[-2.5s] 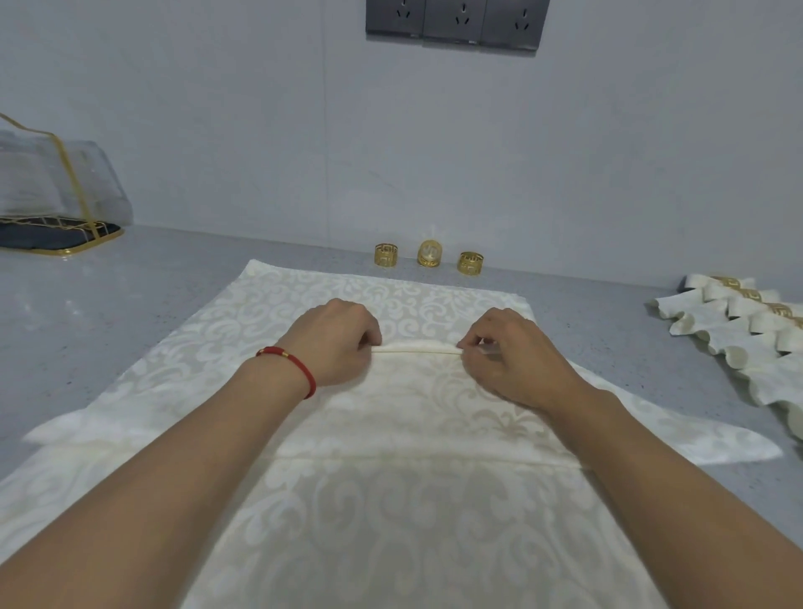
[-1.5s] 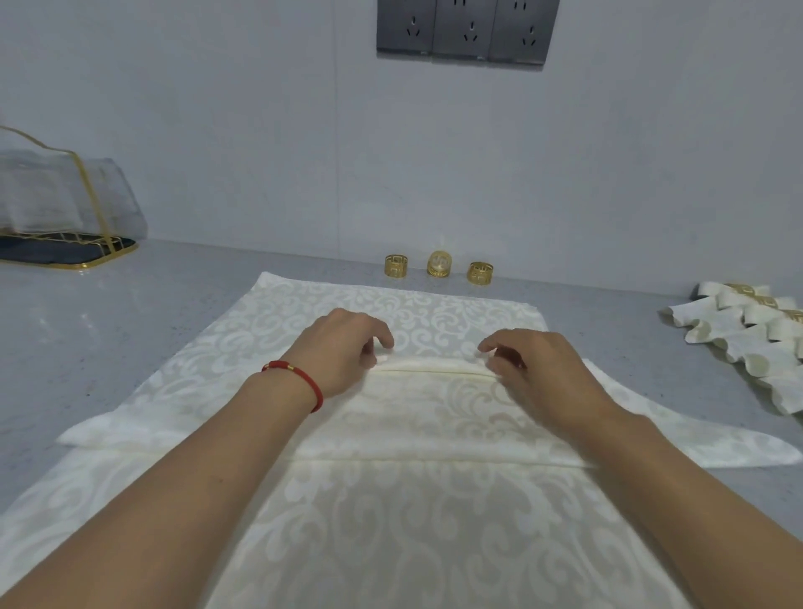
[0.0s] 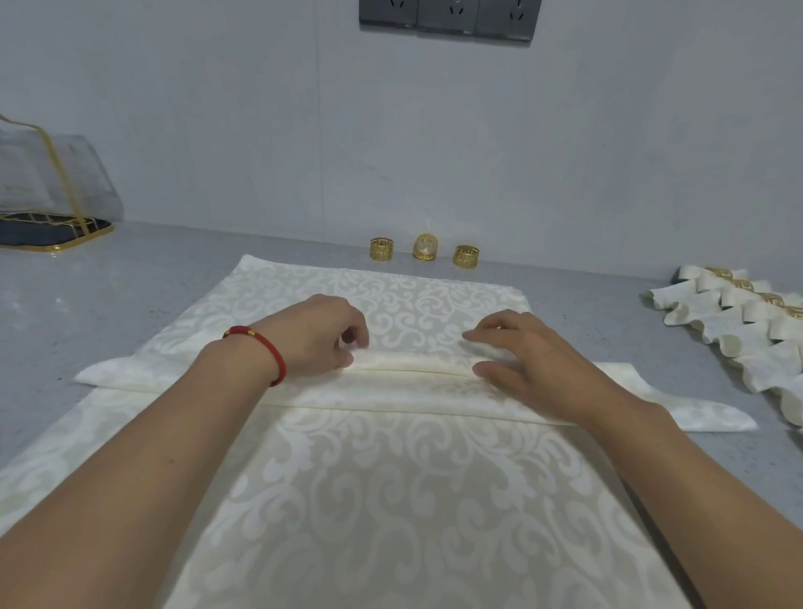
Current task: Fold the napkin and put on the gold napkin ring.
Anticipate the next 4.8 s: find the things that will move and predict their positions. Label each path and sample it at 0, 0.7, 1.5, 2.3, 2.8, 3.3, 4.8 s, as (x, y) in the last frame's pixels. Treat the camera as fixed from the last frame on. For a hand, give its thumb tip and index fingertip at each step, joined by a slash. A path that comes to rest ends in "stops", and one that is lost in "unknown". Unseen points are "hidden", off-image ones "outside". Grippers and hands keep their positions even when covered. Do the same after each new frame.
cream patterned napkin: (417, 383) (414, 375) (407, 384) (381, 384) (379, 392) (383, 390) (454, 389)
left hand: (351, 352)/(367, 345) (354, 354)/(368, 350) (369, 368)/(347, 375) (370, 376)/(362, 375) (378, 376)/(339, 375) (362, 381)/(371, 384) (417, 366)/(409, 368)
right hand: (476, 364)/(461, 342) (474, 357)/(468, 352) (446, 377)/(463, 375) (395, 366)/(407, 329) (389, 368)/(407, 323) (390, 369)/(411, 325) (516, 378)/(472, 382)

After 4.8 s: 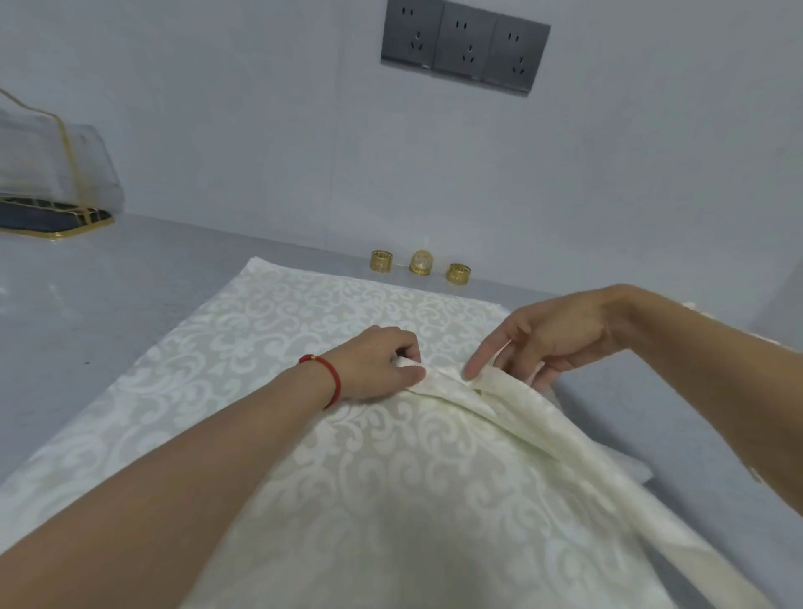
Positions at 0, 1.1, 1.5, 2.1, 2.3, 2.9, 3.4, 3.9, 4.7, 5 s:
cream patterned napkin: (458, 389) (430, 388) (436, 387) (430, 382) (431, 379) (437, 369) (442, 375) (459, 365) (415, 321) (415, 315)
gold napkin ring: (458, 274) (458, 274) (458, 274) (458, 274) (458, 274) (458, 274) (458, 274) (458, 274) (454, 275) (499, 262)
left hand: (424, 368)/(416, 370) (437, 369)/(408, 380) (430, 383)/(411, 383) (427, 369)/(406, 373) (429, 366)/(414, 359) (426, 367)/(431, 354) (436, 377)/(433, 361) (429, 366)/(429, 360) (375, 353)/(391, 313) (375, 340)/(389, 316)
right hand: (513, 381)/(474, 383) (435, 378)/(479, 370) (448, 403)/(433, 372) (440, 389)/(434, 376) (446, 378)/(462, 386) (453, 373)/(436, 351) (447, 370)/(436, 364) (465, 339)/(455, 336) (461, 277)/(465, 275) (506, 261)/(506, 275)

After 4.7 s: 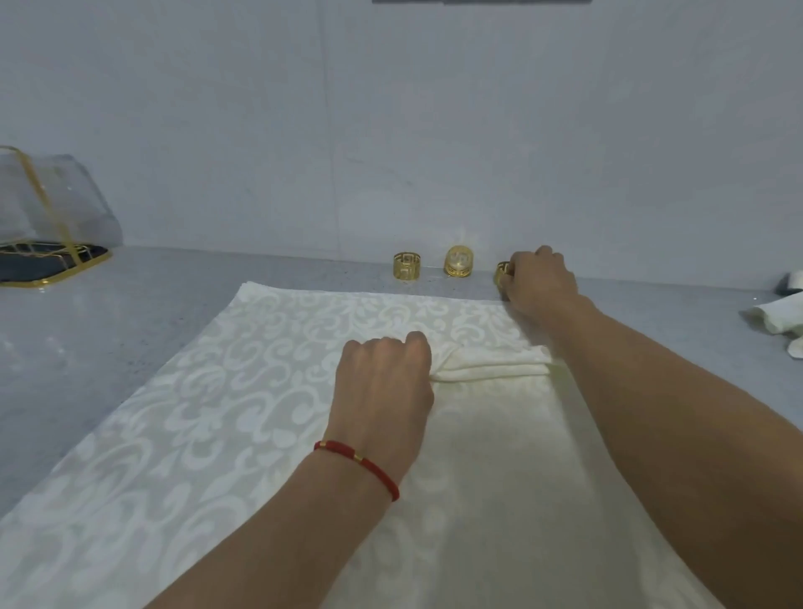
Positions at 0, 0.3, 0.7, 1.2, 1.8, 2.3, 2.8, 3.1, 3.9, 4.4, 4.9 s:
cream patterned napkin: (449, 363) (448, 355) (482, 349) (498, 362) (525, 377) (515, 369) (510, 373) (500, 363) (537, 389) (544, 383) (565, 392)
gold napkin ring: (503, 275) (569, 257) (706, 375) (644, 390) (629, 409) (620, 418) (606, 413) (666, 391) (588, 411) (608, 402) (620, 410)
left hand: (399, 406)/(408, 362) (396, 390)/(404, 368) (406, 385)/(408, 382) (433, 383)/(426, 377) (444, 372)/(452, 389) (436, 380)/(435, 385) (448, 386)/(445, 385) (447, 382)/(439, 377) (480, 406)/(480, 409) (489, 389)/(486, 392) (508, 393)/(507, 411)
right hand: (513, 276)/(519, 272) (580, 254)/(582, 275) (705, 374)/(727, 360) (649, 403)/(669, 334) (624, 441)/(687, 311) (624, 453)/(617, 390) (603, 439)/(612, 394) (664, 415)/(673, 375) (583, 440)/(595, 389) (614, 406)/(627, 419) (625, 410)/(611, 407)

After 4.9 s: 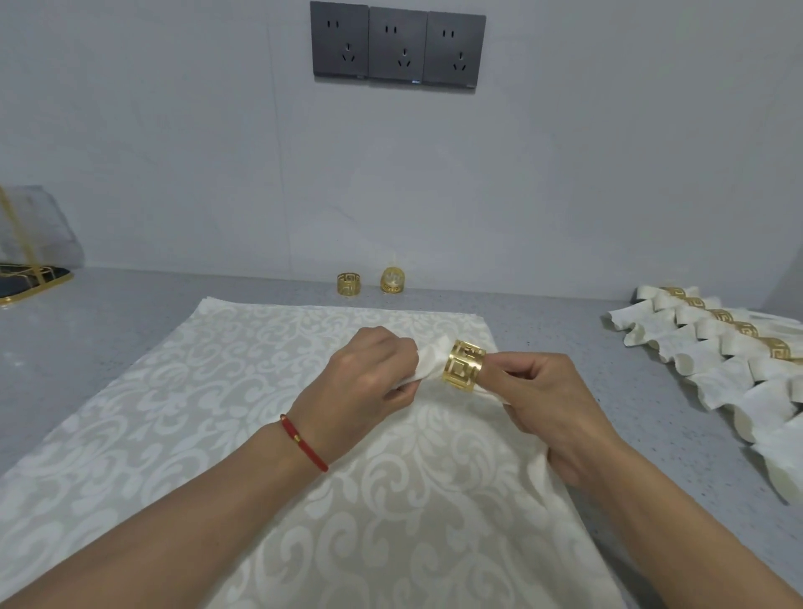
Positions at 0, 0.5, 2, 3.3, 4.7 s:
cream patterned napkin: (437, 359) (452, 370) (444, 362) (445, 354) outside
gold napkin ring: (464, 365) (480, 374) (419, 360) (455, 338) outside
left hand: (402, 364)/(397, 373) (416, 359)/(412, 381) (424, 383)/(421, 345) (440, 341)/(440, 322) outside
right hand: (471, 367)/(466, 368) (477, 379)/(468, 379) (481, 358)/(484, 375) (502, 329)/(482, 332) outside

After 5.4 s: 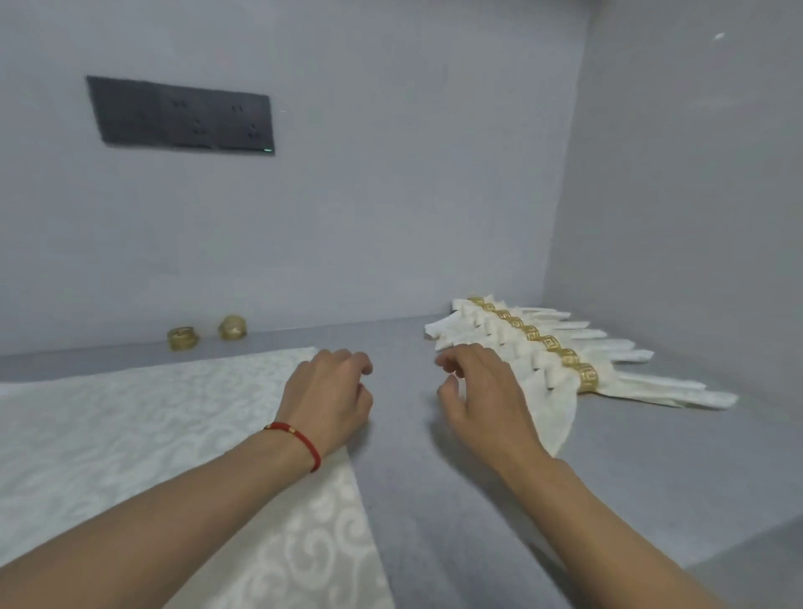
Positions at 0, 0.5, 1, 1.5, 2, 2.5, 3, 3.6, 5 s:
cream patterned napkin: (163, 433) (215, 476) (232, 470) (234, 476) (257, 503) (196, 474) (186, 497) (151, 505) (217, 498)
left hand: (359, 381)/(368, 365) (147, 494)/(165, 450) (118, 490)/(135, 506) (88, 485)/(121, 482) (190, 483)/(202, 496) outside/(196, 562) outside outside (133, 402)/(152, 395)
right hand: (452, 379)/(439, 364) (251, 427)/(265, 429) (277, 418)/(285, 423) (322, 425)/(321, 437) (389, 534)/(397, 545) outside outside outside (179, 406)/(184, 417)

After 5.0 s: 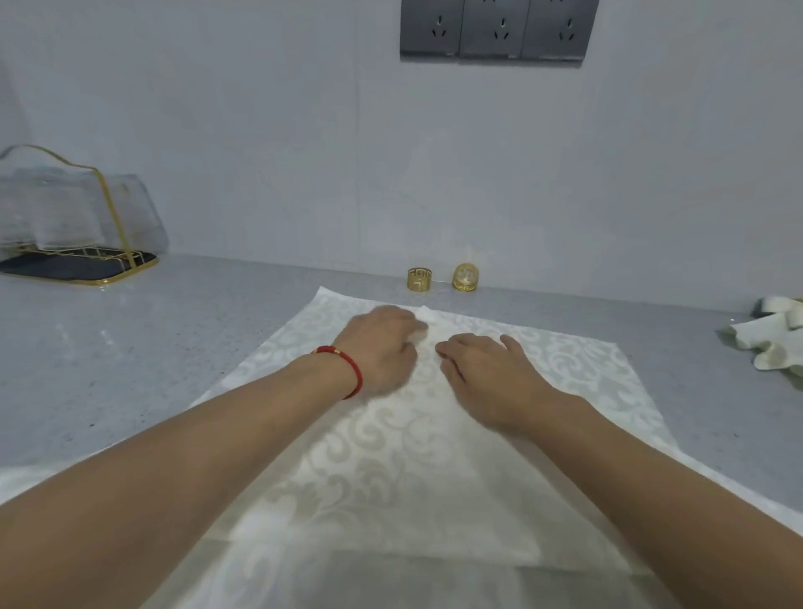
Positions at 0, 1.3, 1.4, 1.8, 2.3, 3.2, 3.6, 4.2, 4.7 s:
left hand: (408, 340)/(419, 336) (415, 343)/(415, 335) (415, 343)/(414, 330) (397, 308)/(404, 312) (405, 314)/(415, 313) (403, 322)/(411, 325) (390, 331)/(411, 335) (389, 338)/(412, 342) (396, 343)/(401, 341)
right hand: (448, 357)/(444, 368) (444, 315)/(435, 315) (450, 319)/(435, 319) (454, 334)/(431, 334) (448, 315)/(439, 319) (449, 322)/(439, 328) (447, 332)/(442, 339) (448, 346)/(446, 349) (453, 351)/(447, 348)

